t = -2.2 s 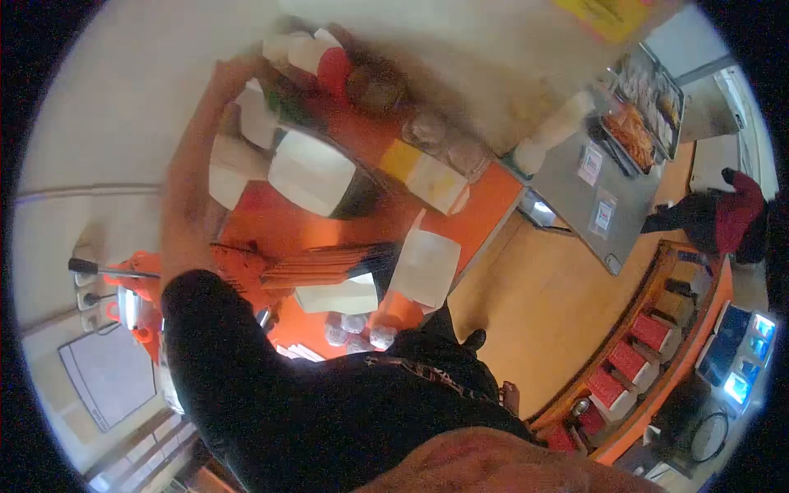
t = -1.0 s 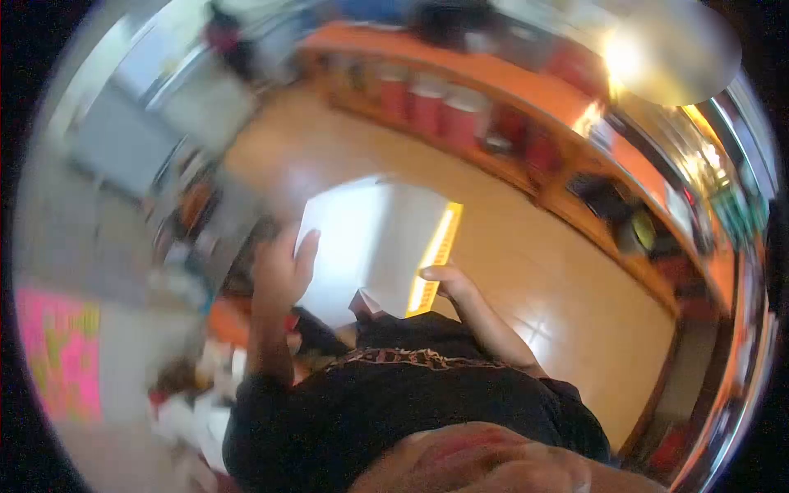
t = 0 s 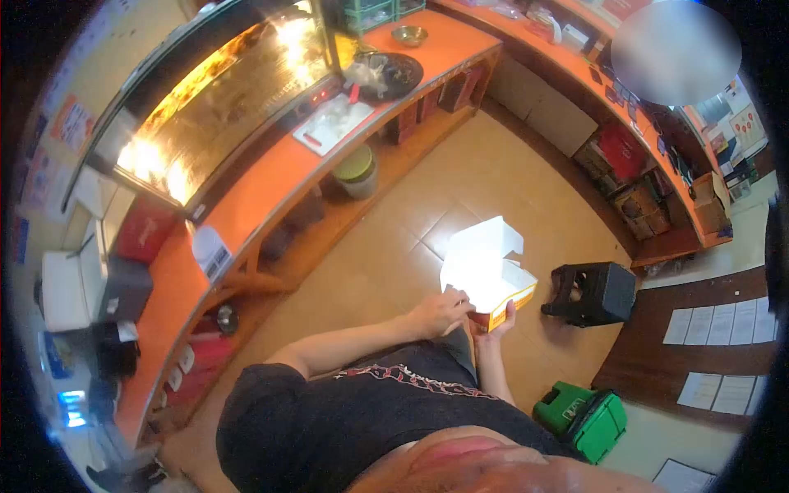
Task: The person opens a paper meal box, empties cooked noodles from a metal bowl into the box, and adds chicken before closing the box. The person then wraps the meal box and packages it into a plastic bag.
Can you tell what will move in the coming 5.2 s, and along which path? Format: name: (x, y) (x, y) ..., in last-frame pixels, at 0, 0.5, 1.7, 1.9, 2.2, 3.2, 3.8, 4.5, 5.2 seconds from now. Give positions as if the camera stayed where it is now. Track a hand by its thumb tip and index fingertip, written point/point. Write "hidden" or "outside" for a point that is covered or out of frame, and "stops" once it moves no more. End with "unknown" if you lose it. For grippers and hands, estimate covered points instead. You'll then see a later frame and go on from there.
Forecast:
paper meal box: (486, 271) (489, 145) (455, 37) (457, 39) (459, 28) (459, 26) (460, 32) (456, 42) (455, 43)
metal bowl: (409, 36) (409, 36) (411, 35) (407, 40) (404, 28) (426, 21) (426, 21) (403, 48) (401, 51)
long metal utensil: hidden hidden hidden hidden (399, 32) (416, 19) (416, 19) (401, 42) (398, 44)
cooked noodles: hidden hidden (409, 45) (405, 52) (399, 41) (429, 24) (429, 24) (406, 50) (405, 54)
left hand: (458, 322)/(469, 310) (494, 151)/(503, 144) (397, 50)/(391, 52) (391, 53)/(386, 56) (388, 39)/(383, 45) (455, 24)/(456, 21) (462, 30)/(460, 27) (393, 49)/(384, 45) (384, 47)/(378, 48)
right hand: (510, 302)/(492, 285) (501, 148)/(498, 148) (468, 39)/(467, 48) (478, 43)/(480, 51) (474, 31)/(473, 33) (469, 30)/(469, 31) (466, 28)/(469, 31) (456, 52)/(457, 49) (501, 66)/(504, 63)

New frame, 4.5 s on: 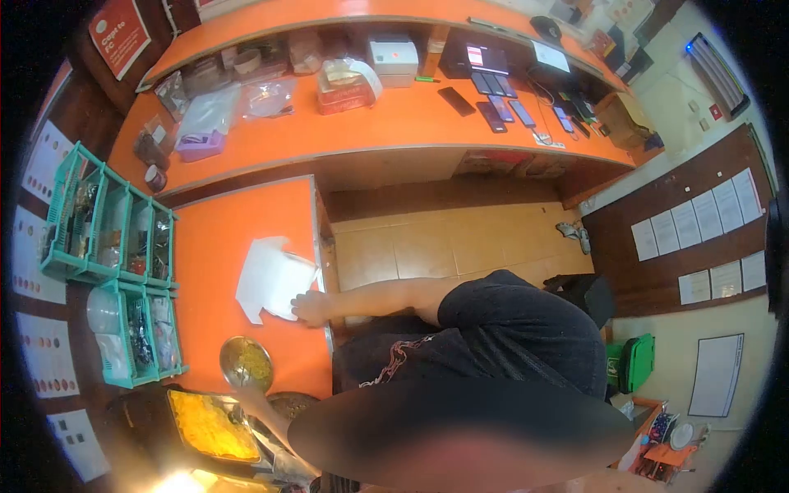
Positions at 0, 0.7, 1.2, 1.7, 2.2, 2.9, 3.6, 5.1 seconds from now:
metal bowl: (247, 365) (247, 364) (245, 364) (240, 344) (300, 273) (324, 260) (379, 247) (554, 211)
long metal utensil: (244, 377) (242, 375) (243, 378) (240, 369) (286, 295) (301, 295) (340, 273) (578, 211)
cooked noodles: (254, 364) (255, 363) (252, 363) (244, 341) (309, 275) (331, 262) (380, 254) (547, 216)
left hand: (245, 382)/(230, 385) (235, 388)/(231, 390) (235, 395)/(231, 396) (229, 379)/(227, 374) (271, 296)/(259, 293) (301, 312)/(291, 296) (317, 311)/(309, 295) (551, 227)/(545, 218)
right hand: (309, 326)/(302, 313) (376, 284)/(371, 267) (422, 283)/(424, 272) (303, 294)/(303, 294) (330, 257)/(325, 254) (354, 252)/(358, 253) (412, 251)/(410, 250) (559, 221)/(561, 222)

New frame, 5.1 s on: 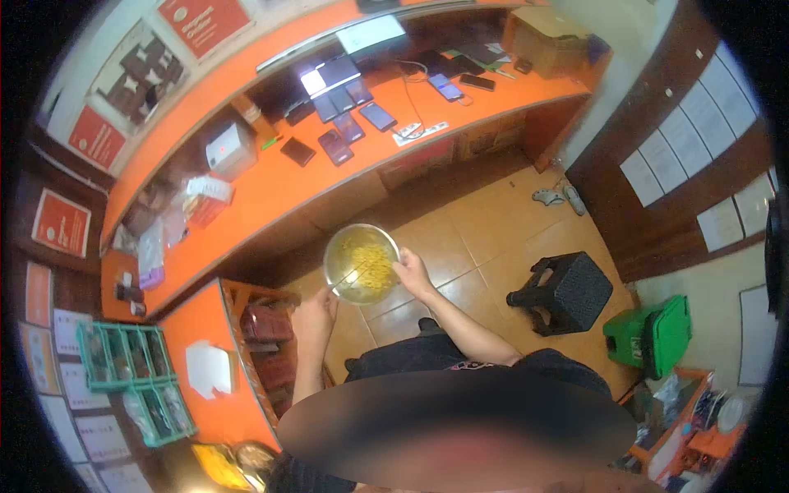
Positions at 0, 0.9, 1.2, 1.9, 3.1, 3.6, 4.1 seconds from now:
metal bowl: (362, 264) (217, 361) (207, 368) (200, 374) (192, 383) (213, 374) (236, 438)
long metal utensil: (341, 279) (196, 406) (190, 409) (190, 408) hidden (177, 418) (237, 458)
cooked noodles: (371, 266) (238, 347) (227, 355) (218, 369) (220, 392) stops
left hand: (336, 299)/(329, 290) (235, 398)/(231, 391) (223, 395)/(218, 389) (221, 400)/(220, 398) (220, 408)/(220, 408) (205, 395)/(202, 397) (305, 486)/(307, 484)
right hand: (393, 263)/(397, 264) (235, 347)/(238, 346) (215, 351)/(219, 348) (194, 361)/(192, 355) (188, 370)/(187, 364) (215, 357)/(212, 357) (232, 419)/(229, 419)

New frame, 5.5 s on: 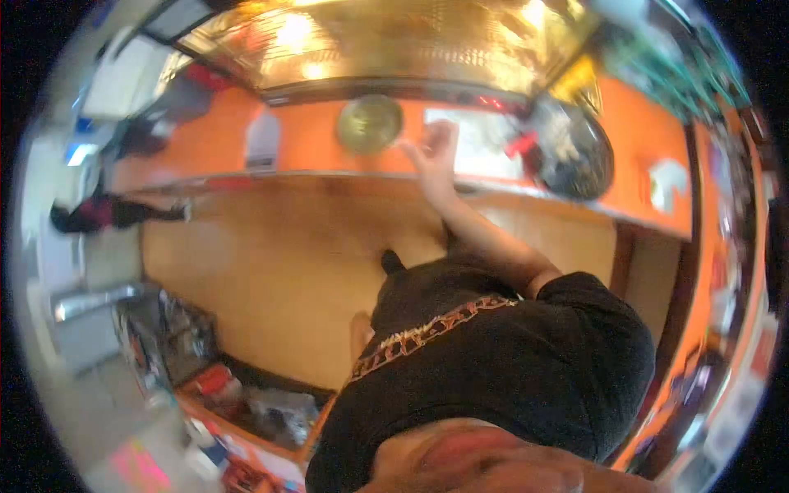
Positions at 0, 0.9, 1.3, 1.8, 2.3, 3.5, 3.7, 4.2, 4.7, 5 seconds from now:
left hand: (358, 310)/(359, 308) (303, 206)/(299, 193) (192, 211)/(157, 178) (164, 272)/(122, 254) (160, 285)/(129, 279) (268, 200)/(265, 197) (255, 170)/(250, 169) (234, 153)/(234, 141) (227, 173)/(229, 170) (240, 204)/(243, 205)
right hand: (401, 141)/(431, 124) (546, 126)/(552, 119) (552, 115)/(556, 111) (571, 129)/(574, 133) (522, 131)/(516, 133) (285, 182)/(287, 175) (273, 132)/(277, 123) (183, 73)/(207, 62) outside (251, 0)/outside

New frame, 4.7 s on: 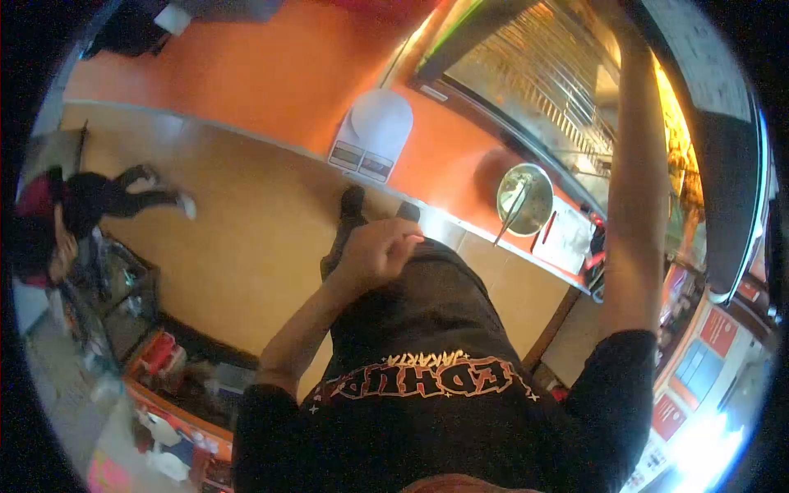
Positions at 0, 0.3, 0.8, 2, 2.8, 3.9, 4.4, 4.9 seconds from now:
fried chicken piece: hidden hidden hidden hidden (565, 244) hidden (633, 302) (631, 304)
left hand: (413, 240)/(414, 233) (329, 227)/(328, 224) (312, 243)/(317, 244) (310, 228)/(311, 227) (410, 211)/(403, 213) (531, 288)/(524, 292) (533, 297)/(526, 301) (518, 307)/(511, 312)
right hand: outside outside (609, 21)/(622, 14) (628, 66)/(639, 51) (572, 236)/(573, 233) (645, 299)/(647, 299) (624, 305)/(622, 302) (636, 321)/(640, 317)

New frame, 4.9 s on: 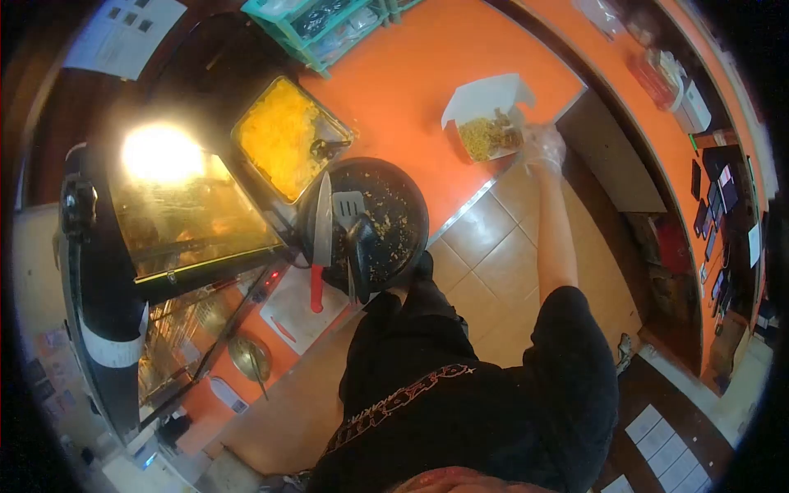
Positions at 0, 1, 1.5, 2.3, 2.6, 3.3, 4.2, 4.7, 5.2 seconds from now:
paper meal box: (488, 121) (488, 121) (488, 121) (488, 121) (488, 121) (489, 119) (435, 85) stops
cooked noodles: (477, 137) (477, 137) (477, 137) (477, 137) (477, 137) (477, 139) (432, 101) stops
fried chicken piece: (504, 131) (504, 131) (504, 131) (504, 131) (504, 131) (499, 131) (453, 88) stops
paper receipt: (113, 348) (113, 348) (113, 348) (113, 348) (116, 349) (295, 149) (471, 142) (459, 137) (459, 137)
black-handled serving scoop: (324, 148) (324, 148) (324, 148) (324, 148) (324, 148) (324, 148) (324, 148) (320, 145) (311, 132)
left hand: (352, 381)/(355, 386) (253, 383)/(256, 380) (238, 355)/(240, 352) (143, 390)/(131, 373) (132, 367)/(132, 351) (291, 176)/(299, 167) (444, 139)/(440, 129) (332, 142)/(326, 156) (322, 134)/(301, 121)
right hand: (536, 139)/(535, 123) (265, 393)/(268, 389) (281, 369)/(277, 347) (432, 322)/(430, 313) (525, 303)/(523, 298) (499, 162)/(498, 146) (463, 108)/(457, 104) (466, 119)/(459, 108) (462, 114)/(458, 109)

